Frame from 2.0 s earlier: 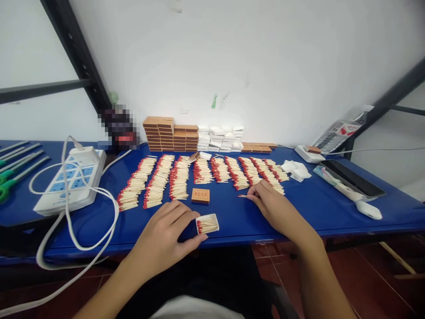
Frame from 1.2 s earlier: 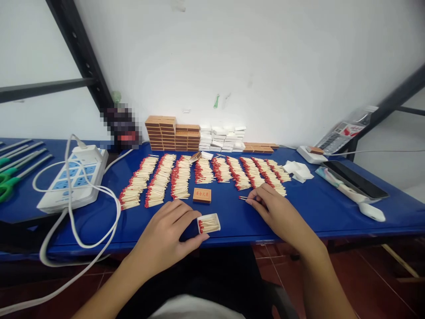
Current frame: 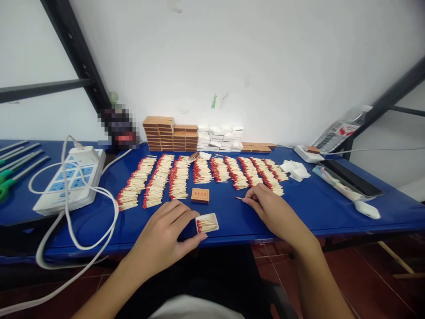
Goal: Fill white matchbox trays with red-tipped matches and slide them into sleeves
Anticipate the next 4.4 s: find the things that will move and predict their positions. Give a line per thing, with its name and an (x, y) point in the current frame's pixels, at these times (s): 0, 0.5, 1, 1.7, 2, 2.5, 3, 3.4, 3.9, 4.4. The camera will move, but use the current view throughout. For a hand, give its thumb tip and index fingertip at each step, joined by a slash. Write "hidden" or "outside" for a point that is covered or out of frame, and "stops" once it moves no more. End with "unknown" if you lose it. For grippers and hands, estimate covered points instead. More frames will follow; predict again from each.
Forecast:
red-tipped match: (241, 198) (208, 218) hidden hidden hidden hidden hidden hidden hidden hidden
red-tipped match: hidden hidden hidden (244, 192) (243, 192) (223, 207) hidden hidden hidden hidden
red-tipped match: hidden hidden hidden hidden hidden hidden hidden (244, 190) (243, 192) (211, 219)
right hand: (245, 196)/(249, 203) (215, 214)/(216, 219) (244, 191)/(241, 192) (248, 190)/(246, 194) (248, 190)/(246, 194) (229, 204)/(229, 208) (235, 195)/(234, 198) (248, 189)/(244, 192) (246, 190)/(247, 196) (217, 216)/(217, 222)

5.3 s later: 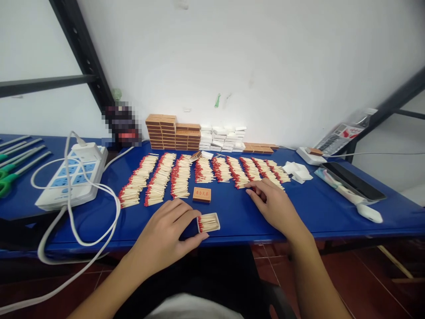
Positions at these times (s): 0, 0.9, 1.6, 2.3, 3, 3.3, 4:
red-tipped match: hidden (244, 191) (210, 218) hidden hidden hidden hidden
right hand: (250, 190)/(246, 190) (249, 190)/(248, 194) (212, 218)/(212, 221) (248, 188)/(246, 191) (249, 189)/(247, 193) (253, 192)/(253, 196) (252, 191)/(247, 193)

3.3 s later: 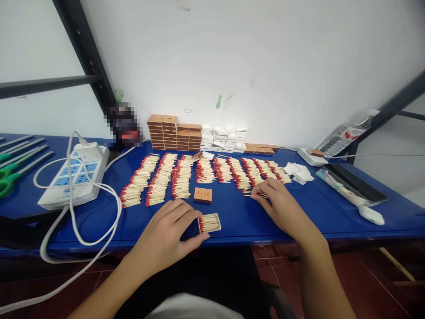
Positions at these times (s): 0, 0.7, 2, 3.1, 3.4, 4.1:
red-tipped match: hidden hidden hidden (247, 195) (244, 197) (209, 219)
right hand: (254, 193)/(253, 197) (252, 191)/(248, 193) (232, 203)/(228, 204) (250, 193)/(252, 195) (248, 192)/(250, 197) (212, 215)/(213, 221)

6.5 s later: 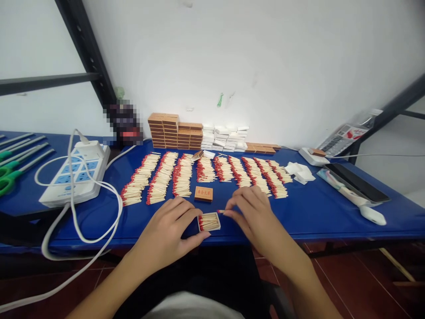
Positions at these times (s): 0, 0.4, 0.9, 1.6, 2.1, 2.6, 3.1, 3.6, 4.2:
red-tipped match: (222, 212) (211, 221) hidden hidden hidden hidden hidden hidden hidden
red-tipped match: hidden hidden hidden (242, 194) (243, 194) (244, 193) (242, 196) (211, 216) hidden
right hand: (226, 208)/(228, 211) (214, 220)/(214, 223) (253, 190)/(249, 189) (247, 192)/(247, 195) (247, 192)/(248, 196) (248, 192)/(248, 193) (245, 195)/(249, 196) (215, 213)/(219, 215) (248, 187)/(247, 187)

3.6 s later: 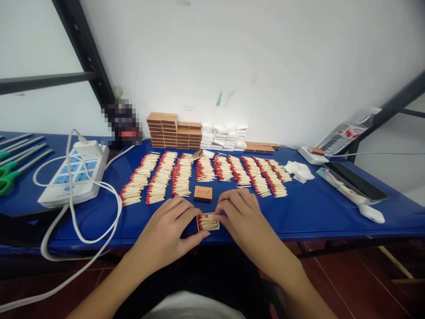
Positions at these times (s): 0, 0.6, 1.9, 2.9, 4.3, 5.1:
red-tipped match: hidden (242, 188) (208, 217) hidden hidden hidden
red-tipped match: hidden hidden hidden hidden (243, 189) (209, 227)
right hand: (214, 212)/(219, 214) (247, 187)/(246, 187) (212, 218)/(211, 217) (248, 186)/(245, 186) (247, 187)/(246, 189) (211, 222)/(214, 224)

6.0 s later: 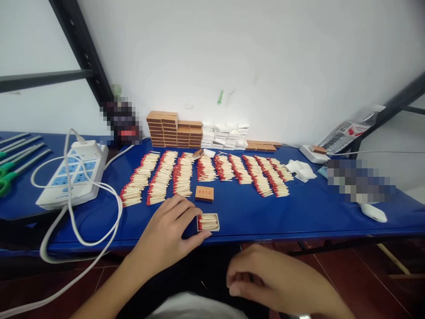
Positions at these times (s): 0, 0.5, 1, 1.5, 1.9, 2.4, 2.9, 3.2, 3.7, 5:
red-tipped match: hidden hidden hidden hidden (214, 291) (210, 220) hidden hidden hidden hidden
right hand: (232, 284)/(233, 291) (206, 293)/(202, 280) (210, 284)/(207, 277) (211, 278)/(206, 281) (218, 282)/(215, 285) (216, 222)/(211, 218) (338, 164)/(345, 161) (331, 167)/(334, 161) (342, 175)/(359, 169) (239, 176)/(236, 177)

